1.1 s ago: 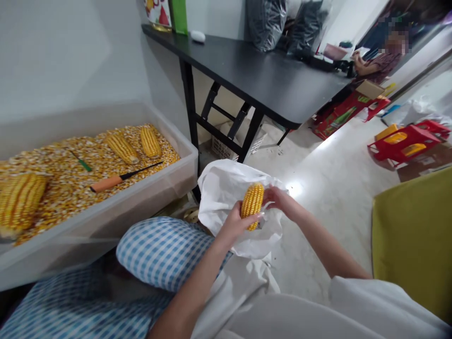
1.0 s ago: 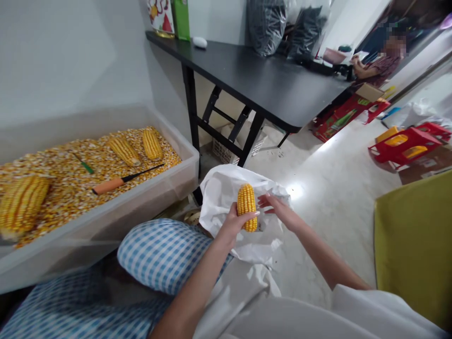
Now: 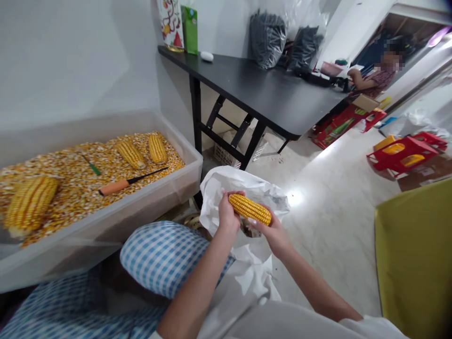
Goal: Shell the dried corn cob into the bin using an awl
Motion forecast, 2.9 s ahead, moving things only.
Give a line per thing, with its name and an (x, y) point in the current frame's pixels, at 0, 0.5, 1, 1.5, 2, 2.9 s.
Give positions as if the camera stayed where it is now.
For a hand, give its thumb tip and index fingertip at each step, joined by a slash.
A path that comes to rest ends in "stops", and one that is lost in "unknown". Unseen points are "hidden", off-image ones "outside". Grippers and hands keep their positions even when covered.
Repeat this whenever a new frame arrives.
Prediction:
short yellow corn cob: (249, 209) (262, 206) (255, 207) (261, 207) (261, 188) (264, 191)
left hand: (226, 189)/(236, 195) (260, 204)/(261, 210) (245, 197)/(244, 183) (213, 189)/(221, 194) (240, 201)/(245, 219) (237, 199)/(240, 210)
right hand: (254, 220)/(257, 207) (268, 195)/(262, 202) (257, 192)/(245, 190) (260, 189)/(248, 195) (258, 175)/(247, 178) (266, 175)/(252, 179)

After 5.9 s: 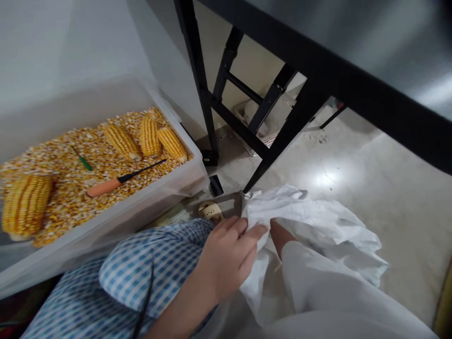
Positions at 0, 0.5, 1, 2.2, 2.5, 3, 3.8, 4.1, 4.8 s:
thick yellow corn cob: hidden hidden (255, 262) (249, 247) (254, 256) (280, 249) (278, 250) (274, 253) (271, 242)
white woven sack: (311, 235) (299, 262) (268, 318) outside stops
left hand: (252, 241)/(267, 230) (254, 269)/(265, 254) (223, 255)/(233, 239) (253, 244)/(259, 239) (235, 222)/(238, 220) (245, 228)/(250, 248) (237, 227)/(241, 236) (227, 226)/(225, 242) (272, 291)/(272, 277)

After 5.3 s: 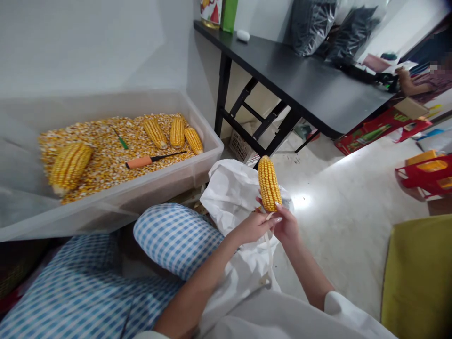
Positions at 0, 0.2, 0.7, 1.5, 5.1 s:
thick yellow corn cob: (269, 185) (274, 187) (295, 192) (265, 214) (140, 134)
white woven sack: (242, 207) (242, 207) (242, 207) (242, 207) (299, 185)
left hand: (280, 218)/(278, 228) (272, 213)/(269, 231) (262, 197)/(262, 206) (244, 179)/(256, 185) (268, 192)/(268, 191)
right hand: (277, 205)/(269, 194) (285, 195)/(272, 190) (304, 192)/(287, 184) (270, 211)/(251, 214) unknown

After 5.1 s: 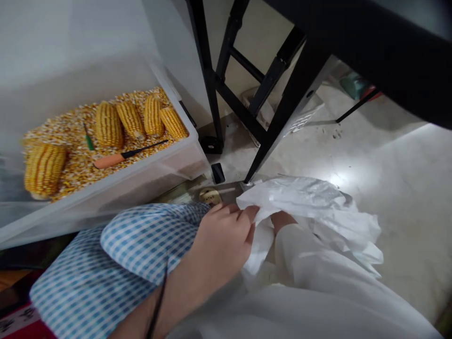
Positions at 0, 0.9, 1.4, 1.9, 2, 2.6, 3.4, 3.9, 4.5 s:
slender yellow corn cob: hidden hidden (260, 261) (305, 255) (303, 261) (273, 265) (288, 259) (300, 265) (268, 241)
white woven sack: (311, 223) (262, 246) (266, 285) (237, 264) stops
left hand: (251, 222)/(255, 215) (215, 208)/(215, 203) (221, 257)/(216, 260) (294, 268)/(298, 254) (295, 247)/(300, 238) (252, 217)/(266, 225) (259, 209)/(260, 222) (267, 226)/(269, 223) (253, 203)/(260, 212)

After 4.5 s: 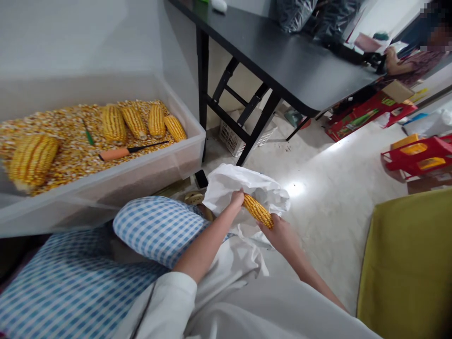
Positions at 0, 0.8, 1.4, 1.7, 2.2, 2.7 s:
left hand: (242, 188)/(247, 195) (252, 192)/(257, 198) (253, 188)/(256, 198) (253, 191)/(253, 206) (243, 187)/(242, 194) (251, 189)/(252, 201)
right hand: (260, 223)/(269, 224) (272, 214)/(261, 226) (264, 217)/(255, 221) (266, 216)/(253, 222) (273, 215)/(260, 218) (272, 216)/(259, 220)

